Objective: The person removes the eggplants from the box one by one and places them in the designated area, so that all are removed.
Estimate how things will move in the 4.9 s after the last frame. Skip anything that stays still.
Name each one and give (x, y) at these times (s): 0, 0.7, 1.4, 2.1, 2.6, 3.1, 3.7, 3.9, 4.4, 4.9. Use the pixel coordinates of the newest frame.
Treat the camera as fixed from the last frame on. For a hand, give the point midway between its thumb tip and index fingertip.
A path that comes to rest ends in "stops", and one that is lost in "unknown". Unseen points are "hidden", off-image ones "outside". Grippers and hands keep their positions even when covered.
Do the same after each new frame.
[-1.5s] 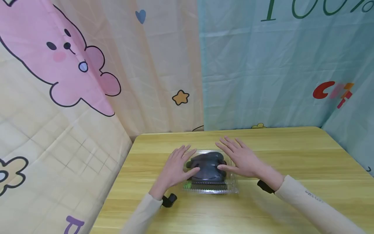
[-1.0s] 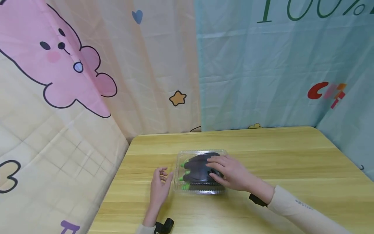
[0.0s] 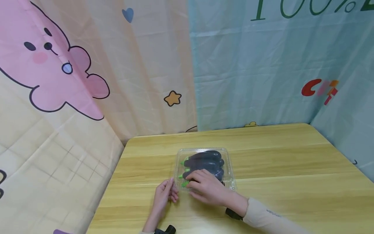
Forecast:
left hand: (173, 183) (174, 185) (176, 187) (178, 188) (179, 189) (180, 188) (181, 189) (179, 190) (177, 188) (175, 187)
right hand: (186, 192) (179, 191) (179, 190) (181, 185) (181, 183) (181, 183) (182, 185) (187, 186) (191, 189) (207, 187)

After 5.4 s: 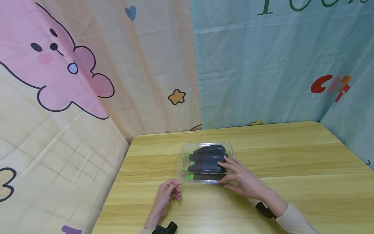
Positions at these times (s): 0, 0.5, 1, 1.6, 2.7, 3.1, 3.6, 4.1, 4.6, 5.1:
left hand: (178, 186) (180, 185) (193, 185) (205, 184) (211, 184) stops
right hand: (223, 187) (224, 187) (225, 187) (226, 188) (230, 186) (231, 186) (228, 182) (229, 181) stops

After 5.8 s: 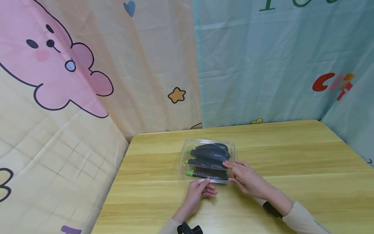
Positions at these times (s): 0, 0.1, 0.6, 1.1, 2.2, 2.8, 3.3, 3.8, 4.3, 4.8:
left hand: (211, 184) (210, 183) (181, 177) (180, 170) stops
right hand: (230, 181) (230, 181) (231, 182) (226, 182) (225, 140) (225, 132) (226, 135) (227, 142) (226, 144) (227, 146)

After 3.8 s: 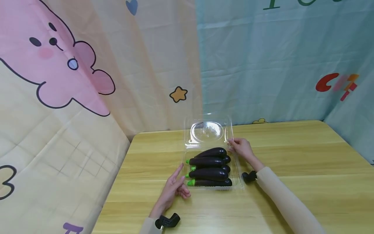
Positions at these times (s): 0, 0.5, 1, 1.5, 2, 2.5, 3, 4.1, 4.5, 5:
right hand: (228, 142) (228, 143) (229, 145) (229, 146) (230, 142) (232, 134) (209, 152) (209, 176) stops

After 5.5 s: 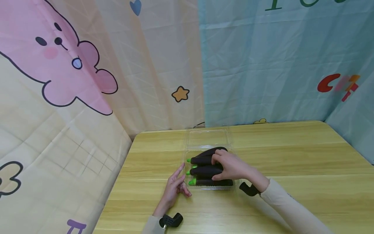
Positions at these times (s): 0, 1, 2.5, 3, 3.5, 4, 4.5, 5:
purple eggplant with green stem: (210, 171) (209, 160) (247, 147) (250, 154) (250, 158) stops
right hand: (212, 174) (214, 163) (248, 149) (250, 156) (251, 160) (251, 157) (250, 158) (249, 154)

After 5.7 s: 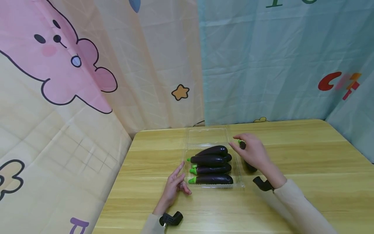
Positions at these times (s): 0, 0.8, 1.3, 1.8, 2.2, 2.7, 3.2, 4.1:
purple eggplant with green stem: (209, 160) (208, 160) (207, 160) (207, 159) (207, 158) (206, 156) (205, 149) (227, 135)
right hand: (231, 141) (207, 160) (206, 164) (205, 164) (206, 162) (205, 160) (204, 154) (225, 134)

